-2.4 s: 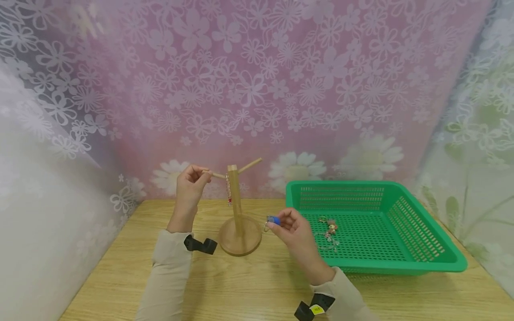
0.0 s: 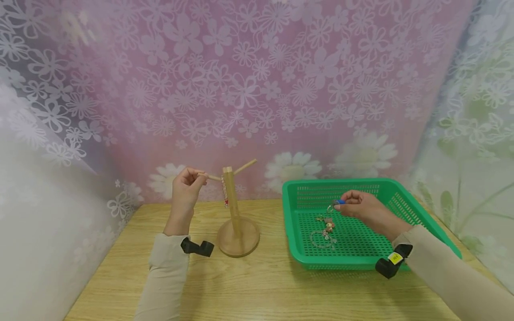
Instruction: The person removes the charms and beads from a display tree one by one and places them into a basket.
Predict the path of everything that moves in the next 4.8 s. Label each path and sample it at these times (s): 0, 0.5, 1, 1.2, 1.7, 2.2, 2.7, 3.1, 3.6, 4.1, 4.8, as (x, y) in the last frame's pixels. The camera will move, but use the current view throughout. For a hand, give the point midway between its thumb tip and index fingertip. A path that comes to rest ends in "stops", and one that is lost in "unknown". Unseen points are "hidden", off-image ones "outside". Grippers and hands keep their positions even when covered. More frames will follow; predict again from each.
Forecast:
blue charm keychain: (339, 202) (335, 196) (336, 196) (335, 197) (331, 200) (330, 200) (321, 229) stops
left hand: (212, 174) (212, 175) (212, 175) (212, 175) (212, 175) (213, 174) (211, 177) (211, 179) (209, 182) (210, 185) (220, 190)
right hand: (343, 206) (338, 199) (338, 198) (336, 198) (334, 201) (335, 200) (335, 193) (335, 193) (322, 203) (306, 210) (285, 214)

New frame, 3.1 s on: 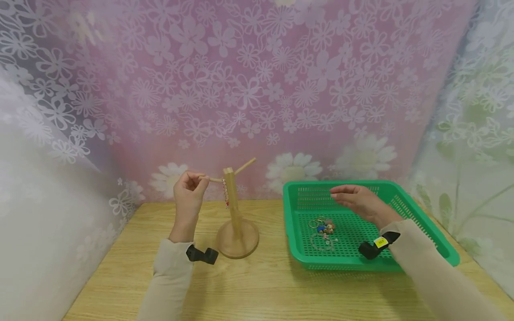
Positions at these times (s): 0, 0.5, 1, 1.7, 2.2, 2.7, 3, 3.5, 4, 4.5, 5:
left hand: (214, 178) (212, 181) (213, 183) (223, 189) (218, 182) (227, 185) (228, 187) (226, 182) (226, 184) (220, 185) (221, 188)
right hand: (335, 193) (323, 203) (306, 210) (286, 214) (280, 217) (274, 217) (267, 215) (263, 214) (263, 214) (263, 214) (263, 207)

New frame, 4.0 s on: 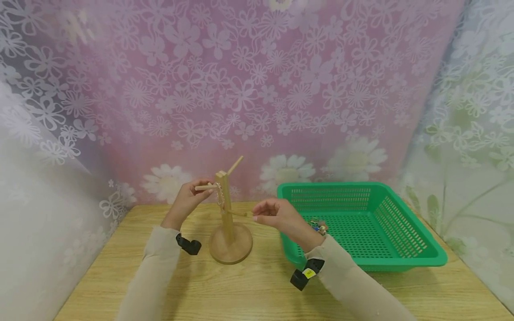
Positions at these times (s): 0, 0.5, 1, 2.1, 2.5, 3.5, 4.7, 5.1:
pale pink bead bracelet: (220, 194) (220, 194) (220, 194) (220, 194) (220, 194) (240, 182) stops
wooden display tree: (227, 218) (226, 215) (230, 212) (237, 209) stops
right hand: (258, 215) (258, 215) (257, 208) (248, 190) (243, 187) (244, 191) (245, 180) (248, 177)

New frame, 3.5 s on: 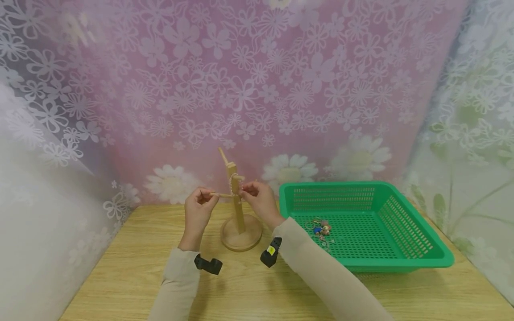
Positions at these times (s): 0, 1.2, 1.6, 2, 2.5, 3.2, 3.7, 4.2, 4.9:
pale pink bead bracelet: (236, 185) (235, 185) (239, 183) (243, 179) (245, 178) (266, 184) (281, 199) (298, 211) (327, 215)
right hand: (246, 191) (246, 180) (249, 177) (257, 173) (262, 172) (272, 176) (287, 187) (305, 199) (335, 204)

